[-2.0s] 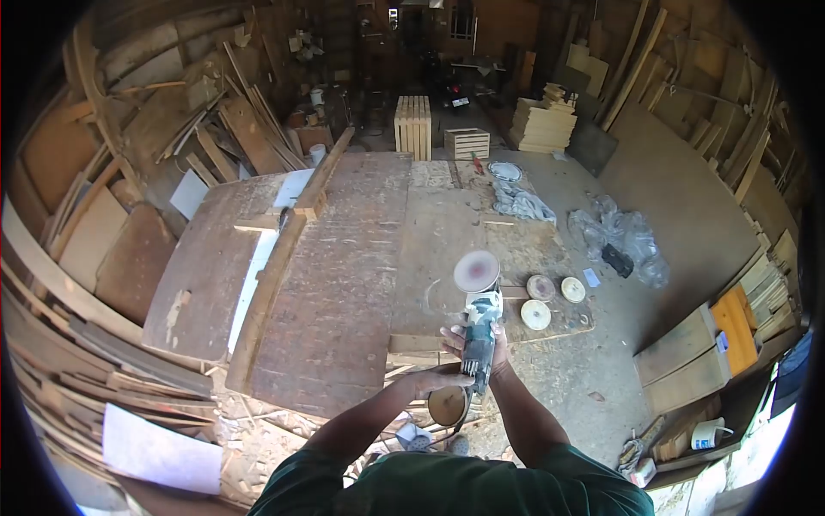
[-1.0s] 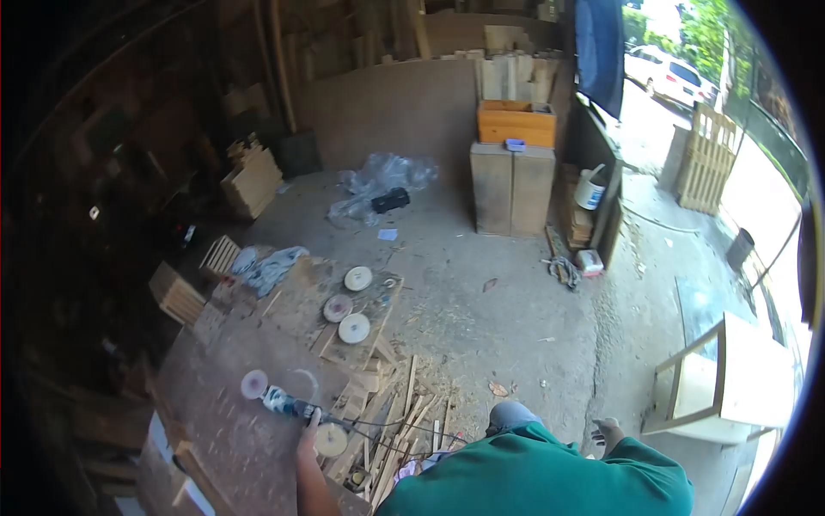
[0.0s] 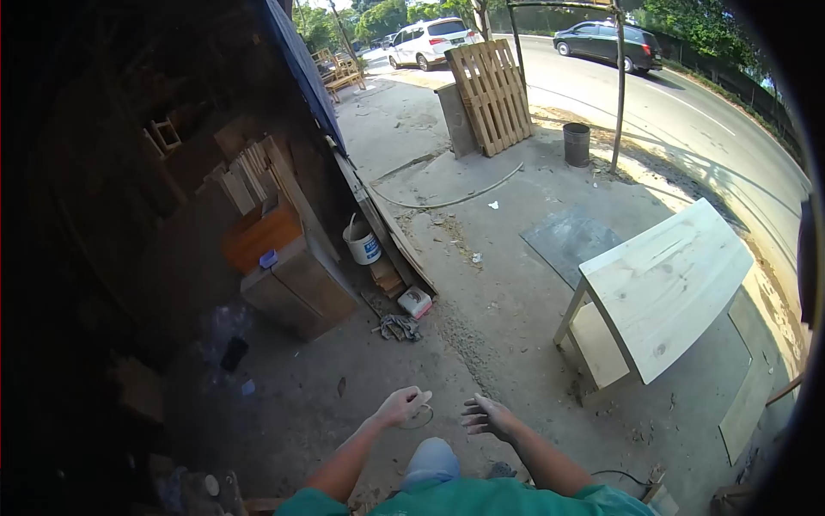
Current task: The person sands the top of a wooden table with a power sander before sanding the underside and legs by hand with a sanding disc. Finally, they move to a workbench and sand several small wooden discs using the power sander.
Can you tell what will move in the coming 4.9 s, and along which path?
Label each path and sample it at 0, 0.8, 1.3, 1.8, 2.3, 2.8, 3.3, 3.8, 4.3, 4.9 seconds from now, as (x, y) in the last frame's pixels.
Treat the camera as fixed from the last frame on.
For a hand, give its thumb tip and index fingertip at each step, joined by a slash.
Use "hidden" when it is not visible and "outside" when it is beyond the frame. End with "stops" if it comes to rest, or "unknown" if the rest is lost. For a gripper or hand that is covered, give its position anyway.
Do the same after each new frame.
yellowish sanding disc with dark backing: (415, 414) (607, 346) (663, 373) (666, 378) (682, 373) (560, 481) (328, 365) (294, 372) (218, 433) (182, 494)
left hand: (427, 398)/(416, 410) (611, 343)/(610, 340) (665, 333)/(671, 319) (665, 334)/(671, 319) unknown
right hand: (477, 399)/(466, 405) (609, 369)/(595, 354) (658, 379)/(656, 386) (662, 391)/(654, 384) (672, 394)/(664, 379) (561, 483)/(544, 478) (327, 378)/(333, 370) (282, 378)/(299, 372) (215, 438)/(226, 438) (199, 503)/(193, 503)

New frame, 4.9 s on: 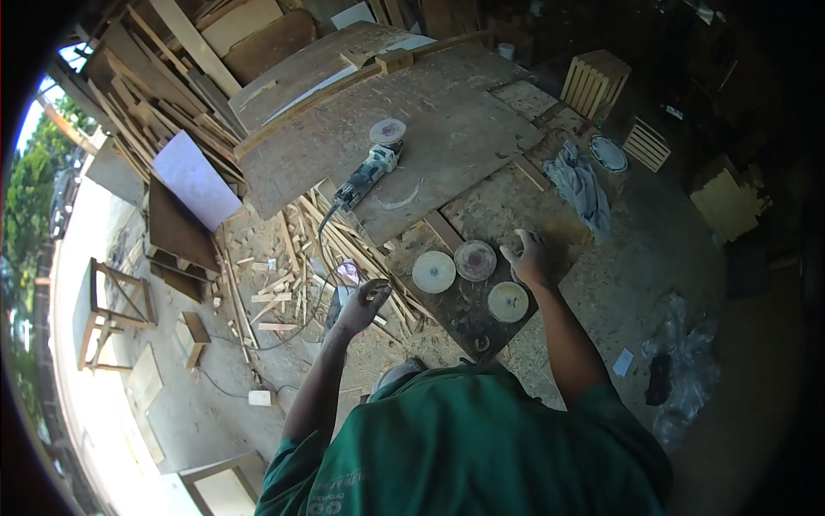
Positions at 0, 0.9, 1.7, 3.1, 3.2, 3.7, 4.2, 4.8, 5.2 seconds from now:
teal angle grinder: (366, 175) (366, 175) (366, 175) (366, 175) (366, 175) (373, 179) (382, 186) (379, 190) (386, 185)
yellowish sanding disc with dark backing: (522, 252) (496, 300) (531, 269) (554, 256) (551, 250) (523, 232) (494, 215) hidden hidden
worn brownish sanding disc: (474, 261) (367, 366) (450, 324) (464, 303) stops
left hand: (389, 291)/(386, 284) (353, 379)/(357, 376) (429, 305)/(437, 316) (386, 226)/(373, 223) (381, 201)/(363, 192) (390, 159)/(390, 153) (399, 164)/(394, 153) stops
right hand: (504, 251)/(519, 234) (364, 348)/(363, 343) (519, 266)/(519, 261) (527, 278)/(535, 262) (518, 267)/(527, 252) (397, 141)/(413, 124) (378, 138)/(397, 117) (376, 142)/(385, 117) (375, 121)/(397, 111)

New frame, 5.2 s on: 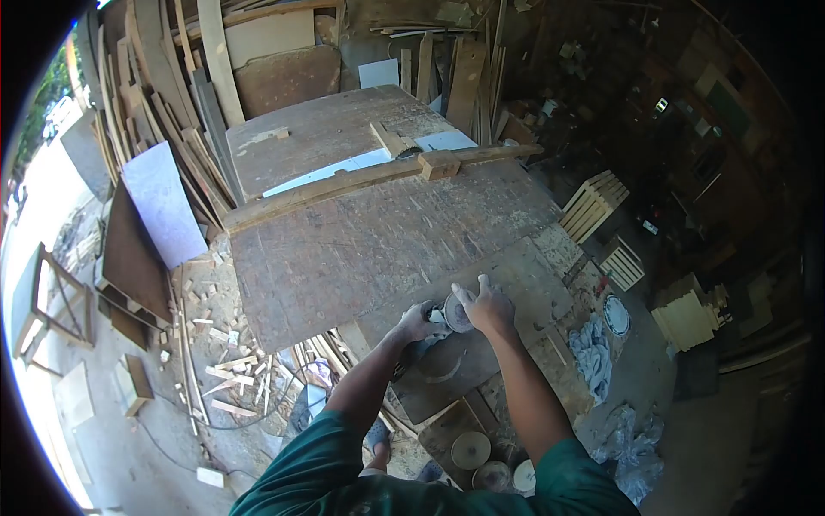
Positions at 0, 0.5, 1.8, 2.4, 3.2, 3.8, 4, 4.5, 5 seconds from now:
white sanding disc with purple center: (460, 311) (463, 304) (495, 305) hidden hidden hidden hidden hidden hidden
left hand: (445, 330)/(439, 313) (443, 326)/(444, 311) (320, 438)/(309, 421) outside unknown
right hand: (451, 297)/(473, 283) (436, 332)/(441, 311) (480, 326)/(499, 301) (414, 325)/(422, 301) outside unknown

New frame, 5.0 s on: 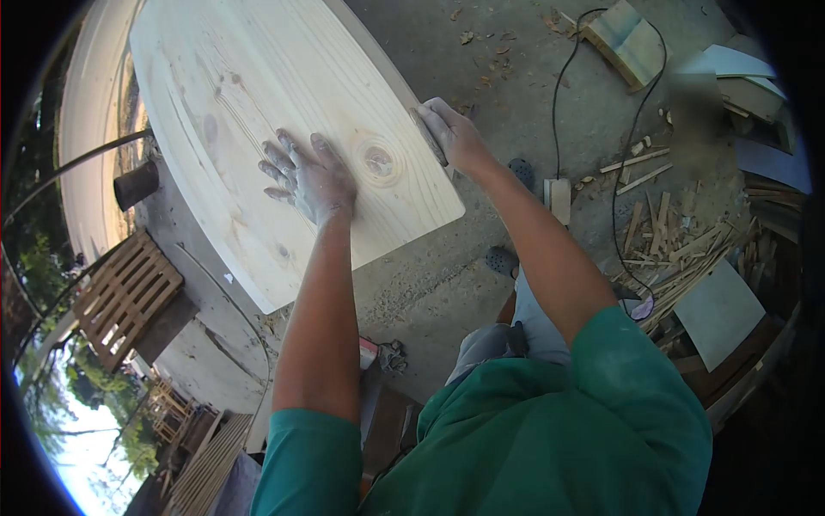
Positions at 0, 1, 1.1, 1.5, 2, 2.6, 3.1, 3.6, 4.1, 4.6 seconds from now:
white sanding disc with purple center: (431, 135) (443, 169) (441, 173) (444, 176) (468, 166) (421, 118) (430, 125) (424, 141) (418, 135) (358, 42)
left hand: (317, 139)/(278, 135) (318, 137)/(279, 135) (317, 136)/(280, 134) (314, 138)/(282, 132) (311, 145)/(283, 135) (323, 172)/(296, 161) (325, 189)/(300, 181) (314, 137)/(280, 130) (315, 132)/(276, 127) (247, 19)/(221, 31)
right hand: (430, 122)/(431, 132) (440, 146)/(445, 148) (440, 156)/(444, 158) (435, 159)/(438, 164) (462, 148)/(456, 152) (414, 121)/(421, 101) (418, 122)/(425, 102) (412, 109)/(401, 130) (398, 100)/(386, 112) (343, 23)/(337, 45)

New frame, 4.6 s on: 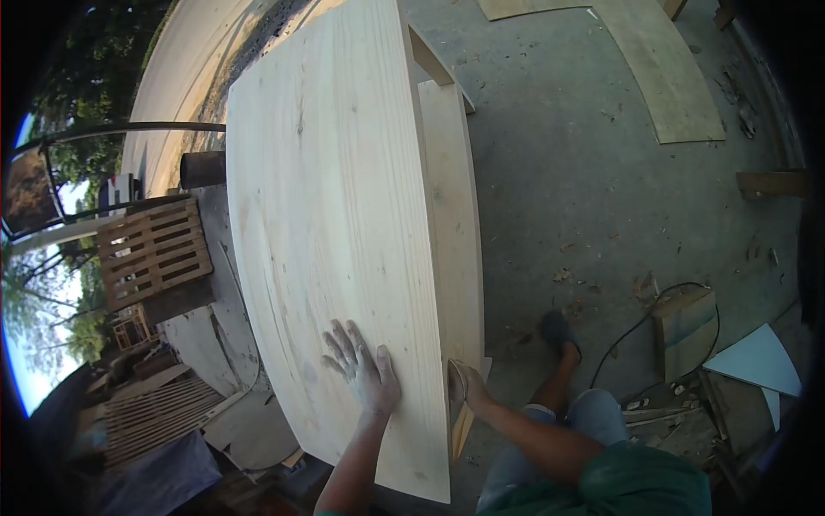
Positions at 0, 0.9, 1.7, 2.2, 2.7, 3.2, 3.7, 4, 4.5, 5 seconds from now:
white sanding disc with purple center: (458, 383) (417, 69) (432, 57) (411, 25) (410, 21) (411, 50) (417, 65) (407, 70) (349, 105) (288, 97)
left hand: (376, 349)/(344, 327) (347, 13)/(323, 15) (343, 21)/(323, 19) (343, 20)/(323, 18) (344, 16)/(321, 13) (345, 16)/(320, 15) (300, 50)/(283, 75) stops
right hand: (458, 349)/(443, 351) (424, 54)/(414, 69) (440, 49)/(438, 54) (419, 17)/(421, 20) (399, 11)/(406, 23) (397, 48)/(409, 54) (408, 67)/(419, 71) (400, 70)/(405, 72) (344, 103)/(348, 102) (285, 89)/(286, 94)

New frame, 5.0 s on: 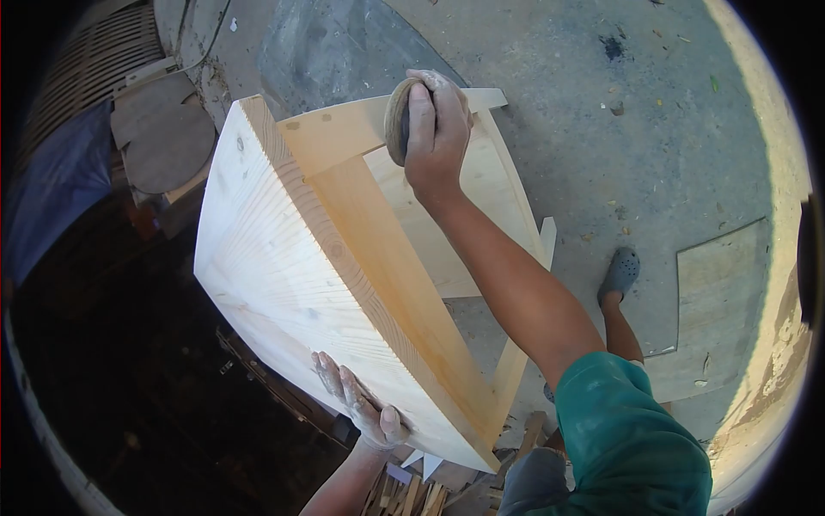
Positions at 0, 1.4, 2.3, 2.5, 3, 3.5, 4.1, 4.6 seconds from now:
white sanding disc with purple center: (404, 123) (493, 440) (514, 455) (546, 474) (494, 443) (502, 458) (507, 463) (511, 460)
left hand: (384, 410)/(340, 365) (390, 410)/(339, 378) stops
right hand: (427, 89)/(424, 78) (507, 411)/(499, 401) (519, 439)/(502, 428) (553, 464)/(530, 454) (493, 447)/(491, 425) (506, 456)/(503, 436) (524, 471)/(520, 453) (522, 471)/(521, 452)

